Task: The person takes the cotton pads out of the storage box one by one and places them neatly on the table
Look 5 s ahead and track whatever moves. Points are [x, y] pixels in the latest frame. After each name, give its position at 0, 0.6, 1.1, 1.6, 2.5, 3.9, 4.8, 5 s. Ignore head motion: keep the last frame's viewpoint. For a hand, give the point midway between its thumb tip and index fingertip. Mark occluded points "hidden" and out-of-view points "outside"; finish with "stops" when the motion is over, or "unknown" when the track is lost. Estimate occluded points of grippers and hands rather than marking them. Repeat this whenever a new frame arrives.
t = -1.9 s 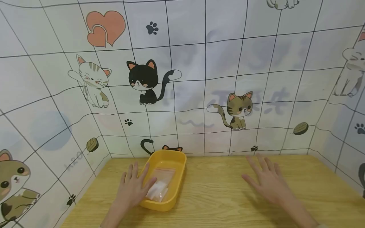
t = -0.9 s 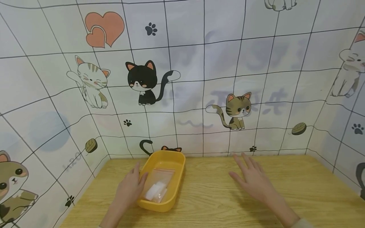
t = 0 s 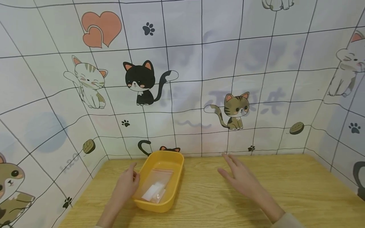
left hand: [139, 169] [140, 172] [143, 176] stops
right hand: [223, 161] [215, 163] [206, 164] [198, 162] [183, 164] [172, 173] [169, 186] [170, 187]

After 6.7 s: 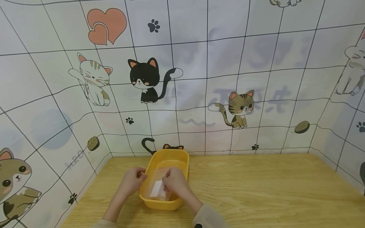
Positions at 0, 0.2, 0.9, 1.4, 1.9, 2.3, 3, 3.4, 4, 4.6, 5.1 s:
clear zip bag with white cotton pad: [160, 183] [160, 182] [159, 180] [160, 177] [161, 175] [162, 173] [172, 168] [176, 166] [183, 162] [191, 158] [195, 156]
right hand: [166, 181] [166, 179] [166, 176] [165, 172] [166, 169] [167, 167] [178, 164] [184, 161] [190, 157] [198, 153] [203, 152]

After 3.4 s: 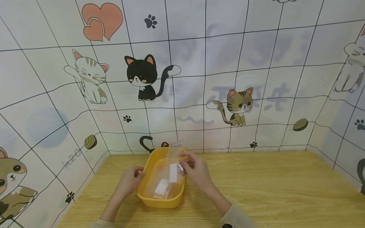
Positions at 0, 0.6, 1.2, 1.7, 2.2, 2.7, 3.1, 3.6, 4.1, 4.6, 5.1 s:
clear zip bag with white cotton pad: [175, 164] [181, 160] [189, 156] [193, 155] [198, 155] [200, 157] [202, 162] [203, 166] [202, 169] stops
right hand: [182, 160] [188, 156] [196, 151] [201, 150] [207, 149] [210, 152] [210, 156] [209, 160] [211, 165] [212, 167] [213, 168]

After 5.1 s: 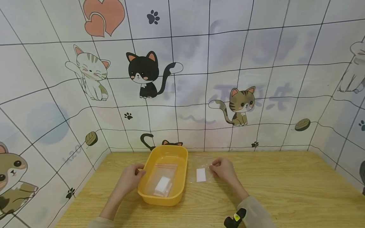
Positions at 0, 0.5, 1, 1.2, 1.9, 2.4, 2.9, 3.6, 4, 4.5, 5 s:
right hand: [214, 167] [216, 167] [216, 163] [215, 162] [210, 159] [204, 156] [198, 154] [189, 159] [183, 161] [176, 167] [171, 170]

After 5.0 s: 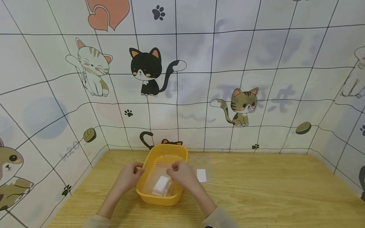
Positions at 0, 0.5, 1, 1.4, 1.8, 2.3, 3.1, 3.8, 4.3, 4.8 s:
clear zip bag with white cotton pad: [161, 179] [161, 179] [160, 179] [159, 178] [158, 175] [158, 174] [158, 172] [160, 171] [165, 169] [171, 166]
right hand: [171, 170] [166, 175] [168, 172] [171, 169] [168, 169] [166, 168] [165, 165] [165, 164] [170, 160] [178, 154]

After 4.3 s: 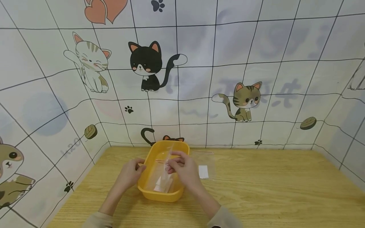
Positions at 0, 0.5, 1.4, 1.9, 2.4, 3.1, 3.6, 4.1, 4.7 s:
clear zip bag with white cotton pad: [166, 167] [172, 163] [190, 160] [198, 159] [207, 158] [220, 157] [225, 155] [227, 158] [229, 163]
right hand: [171, 157] [180, 151] [197, 150] [205, 148] [214, 147] [226, 147] [230, 145] [232, 148] [238, 158]

